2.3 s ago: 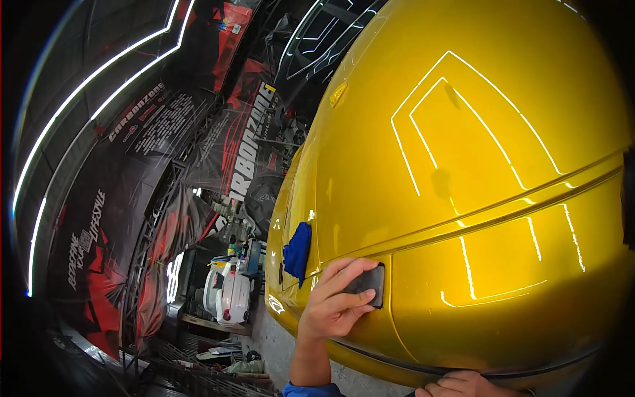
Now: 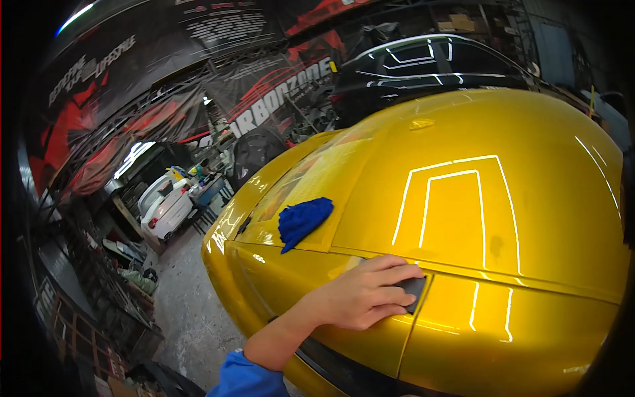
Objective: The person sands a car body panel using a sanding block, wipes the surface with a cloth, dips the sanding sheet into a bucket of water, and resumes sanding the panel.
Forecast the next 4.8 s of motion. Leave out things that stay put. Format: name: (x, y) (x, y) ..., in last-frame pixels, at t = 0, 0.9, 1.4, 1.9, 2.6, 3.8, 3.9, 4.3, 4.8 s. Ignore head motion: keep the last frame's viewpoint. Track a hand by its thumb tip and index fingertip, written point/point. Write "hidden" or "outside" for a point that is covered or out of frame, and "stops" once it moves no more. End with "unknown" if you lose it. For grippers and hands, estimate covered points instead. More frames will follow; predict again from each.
dark grey sanding block: (409, 292) (411, 285) (411, 286) (407, 289) (411, 285) outside outside outside outside
left hand: (400, 313)/(410, 299) (401, 309)/(412, 294) (402, 309)/(411, 295) (399, 309)/(407, 297) (401, 309)/(412, 295) outside outside (391, 325)/(403, 300) (399, 301)/(417, 289)

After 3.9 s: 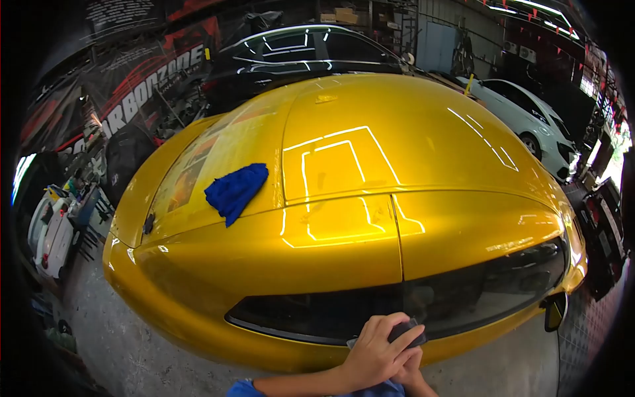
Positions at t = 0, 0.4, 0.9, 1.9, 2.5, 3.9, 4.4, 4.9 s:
dark grey sanding block: (401, 333) (415, 350) (414, 348) (407, 349) stops
left hand: (414, 352)/(420, 328) (384, 222)/(383, 203) (375, 210)/(382, 199) (378, 211)/(384, 203) (372, 206)/(381, 196) (375, 209)/(384, 203) (374, 213)/(383, 209) (373, 201)/(381, 196)
right hand: (381, 358)/(390, 333) (419, 356)/(419, 344) (421, 355)/(418, 339) (413, 355)/(410, 342) stops

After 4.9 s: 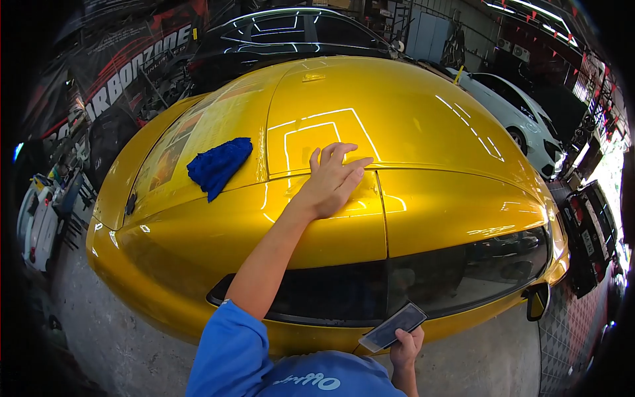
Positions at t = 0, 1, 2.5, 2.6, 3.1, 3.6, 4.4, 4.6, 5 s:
dark grey sanding block: (393, 328) (398, 314) (409, 207) (391, 196) (375, 188) (372, 185) stops
left hand: (359, 175)/(366, 172) (352, 163)/(363, 169) (386, 134)/(368, 145) (348, 96)/(339, 113) (295, 97)/(297, 106) (303, 106)/(306, 114) (311, 111)/(317, 117) (309, 110)/(310, 120) (317, 116)/(317, 126)
right hand: (399, 333)/(396, 321) (404, 316)/(395, 308) (389, 219)/(398, 186) (386, 215)/(386, 187) (378, 203)/(369, 183) stops

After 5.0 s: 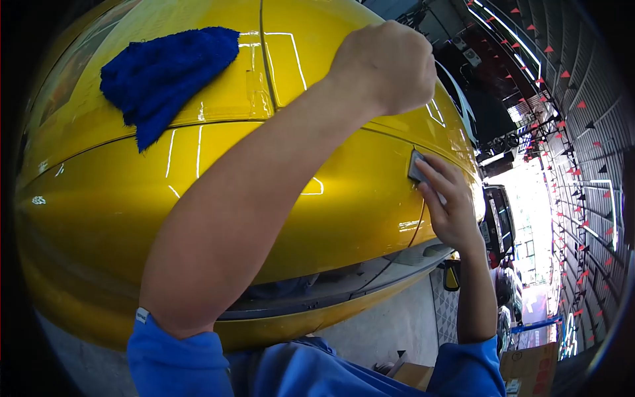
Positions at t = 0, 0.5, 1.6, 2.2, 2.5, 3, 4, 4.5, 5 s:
left hand: (420, 61)/(403, 69) (418, 63)/(403, 72) (420, 65)/(400, 73) (423, 69)/(402, 76) (421, 74)/(400, 81) (420, 75)/(399, 80) (422, 73)/(402, 77) (421, 74)/(400, 79) (421, 80)/(402, 83)

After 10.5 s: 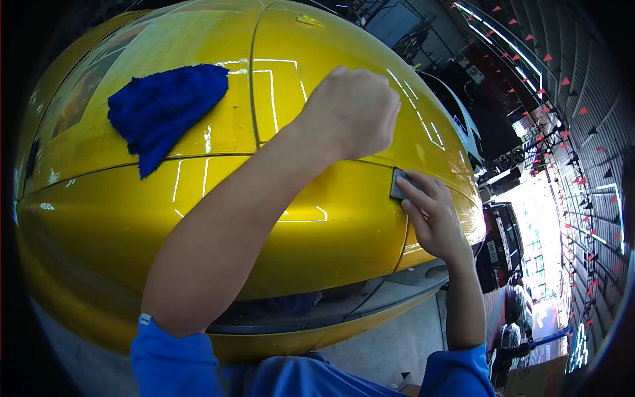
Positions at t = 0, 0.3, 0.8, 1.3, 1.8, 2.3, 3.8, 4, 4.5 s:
dark grey sanding block: (402, 187) (408, 193) (407, 195) (408, 196) (410, 197) (410, 190) (453, 185) (436, 195) (405, 193)
left hand: (391, 107)/(373, 112) (390, 108)/(372, 114) (388, 109)/(371, 114) (388, 110)/(369, 116) (391, 115)/(372, 121) (392, 116)/(374, 121) (387, 115)/(369, 122) (387, 115)/(370, 121) (387, 121)/(371, 123)
right hand: (409, 207)/(402, 184) (415, 213)/(406, 191) (414, 214)/(403, 193) (411, 214)/(401, 193) (416, 214)/(406, 192) (417, 211)/(407, 190) (448, 200)/(444, 173) (435, 210)/(434, 182) (411, 212)/(406, 187)

